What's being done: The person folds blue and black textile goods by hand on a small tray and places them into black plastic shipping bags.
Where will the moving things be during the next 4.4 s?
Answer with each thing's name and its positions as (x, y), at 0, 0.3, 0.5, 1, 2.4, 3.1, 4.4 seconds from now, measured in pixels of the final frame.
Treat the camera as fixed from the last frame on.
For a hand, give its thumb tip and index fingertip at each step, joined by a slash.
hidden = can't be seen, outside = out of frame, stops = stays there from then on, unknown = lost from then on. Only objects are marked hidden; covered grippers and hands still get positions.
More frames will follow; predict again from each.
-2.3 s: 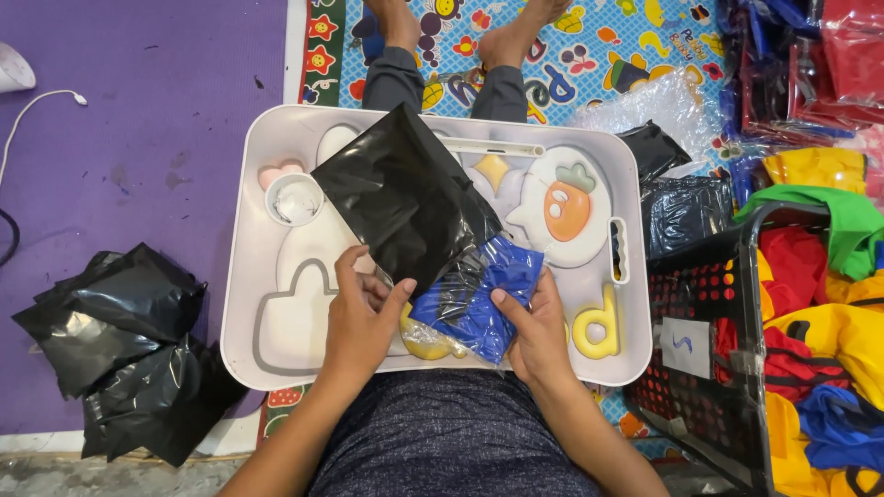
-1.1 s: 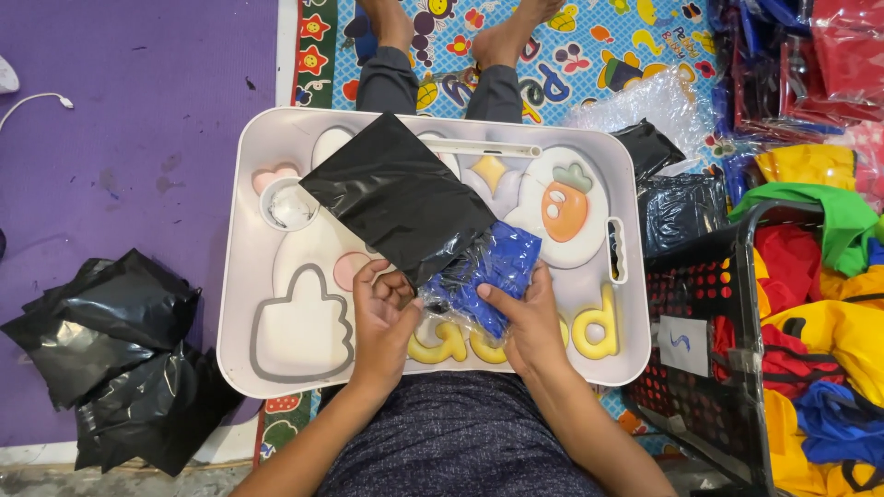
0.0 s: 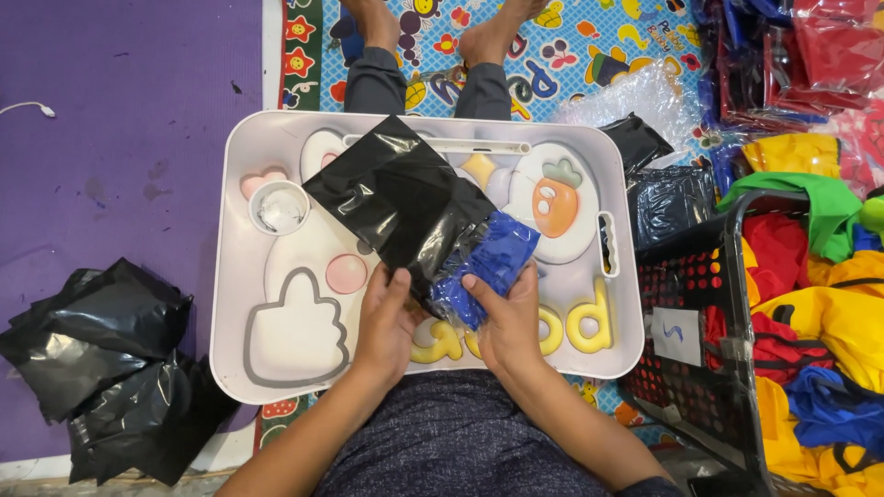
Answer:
black plastic shipping bag: (398, 203) (392, 189) (388, 194) (394, 203) (386, 190) (391, 178) (439, 155)
blue textile in clear wrap: (485, 266) (487, 267) (482, 267) (481, 265) (481, 256) (476, 254) (513, 250)
left hand: (402, 270)/(407, 251) (444, 262)/(414, 233) (438, 262)/(407, 234) (459, 277)/(437, 251) (424, 242)/(431, 232) (422, 238)/(426, 227) (416, 249)/(376, 230)
right hand: (460, 271)/(498, 250) (459, 279)/(499, 242) (483, 278)/(498, 246) (463, 276)/(484, 253) (466, 259)/(485, 244) (461, 256)/(473, 242) (492, 248)/(501, 222)

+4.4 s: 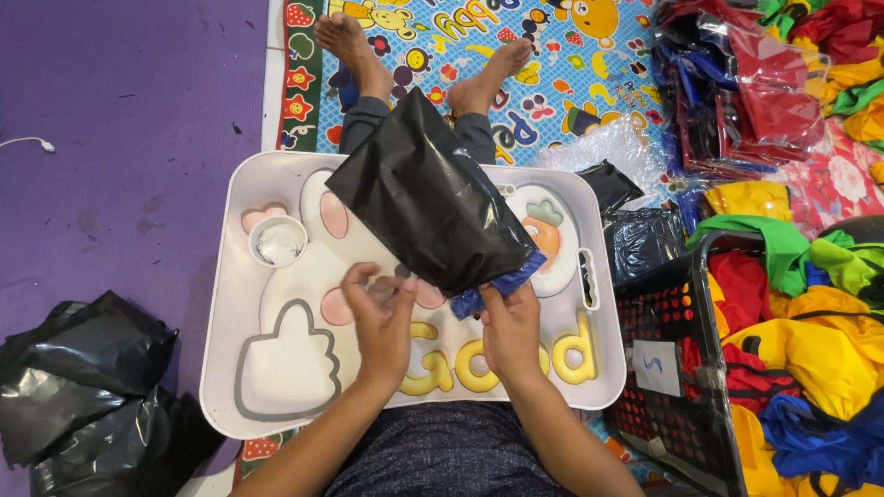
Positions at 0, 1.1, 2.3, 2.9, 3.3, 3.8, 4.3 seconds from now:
black plastic shipping bag: (431, 196) (438, 212) (480, 269) (456, 298) (454, 287) (452, 257) (457, 270)
left hand: (410, 282)/(372, 265) (459, 268)/(452, 246) (372, 266)/(407, 228) (414, 287)/(410, 260) (402, 276)/(399, 251) (383, 266)/(381, 251) (385, 307)/(391, 285)
right hand: (481, 281)/(489, 257) (460, 274)/(465, 247) (468, 313)/(455, 281) (513, 337)/(488, 311) (555, 298)/(552, 265) (549, 271)/(555, 258) (484, 299)/(518, 237)

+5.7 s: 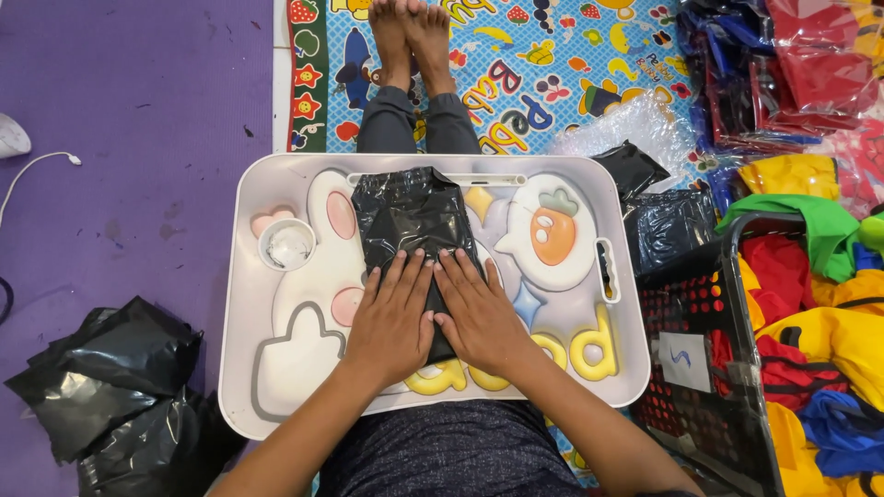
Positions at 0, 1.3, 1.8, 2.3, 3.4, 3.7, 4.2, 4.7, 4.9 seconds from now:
black plastic shipping bag: (418, 260) (425, 262) (425, 263) (426, 262) (432, 269) (436, 269) (441, 243) (449, 231) (450, 231)
left hand: (428, 315)/(431, 267) (430, 314)/(424, 262) (444, 319)/(428, 268) (444, 320)/(426, 267) (405, 405)/(414, 301) (393, 364)/(412, 305) (408, 315)/(404, 258) (404, 240)/(391, 240) (408, 236)/(395, 234)
right hand: (435, 316)/(434, 268) (435, 326)/(428, 275) (440, 330)/(429, 280) (442, 333)/(429, 283) (466, 349)/(436, 314) (469, 347)/(442, 312) (474, 307)/(466, 280) (489, 270)/(505, 245) (486, 267)/(506, 241)

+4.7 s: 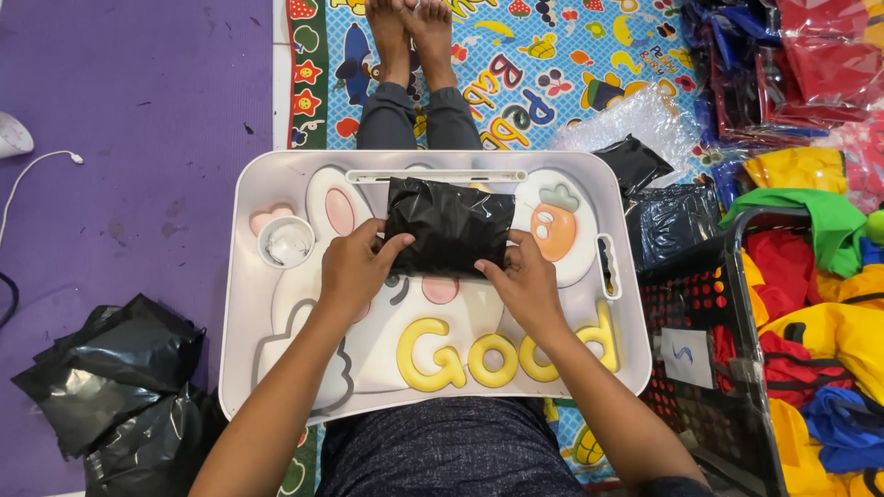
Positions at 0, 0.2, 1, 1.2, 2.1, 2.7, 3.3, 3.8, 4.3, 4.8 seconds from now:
black plastic shipping bag: (447, 228) (449, 227) (448, 246) (446, 244) (452, 241) (444, 234) (442, 236) (444, 239) (437, 244) (430, 260)
left hand: (403, 236)/(390, 236) (406, 232)/(393, 231) (427, 223)/(423, 194) (440, 234)/(440, 197) (443, 234)/(439, 197) (438, 226)/(438, 189) (410, 221)/(385, 218) (411, 229)/(396, 224) (400, 234)/(362, 206) (399, 271)/(379, 233)
right hand: (489, 266)/(505, 241) (485, 264)/(505, 238) (441, 265)/(447, 219) (443, 266)/(452, 220) (442, 266)/(451, 217) (438, 261)/(440, 210) (437, 261)/(440, 209) (437, 262)/(441, 210) (439, 266)/(439, 212) (432, 282)/(421, 235)

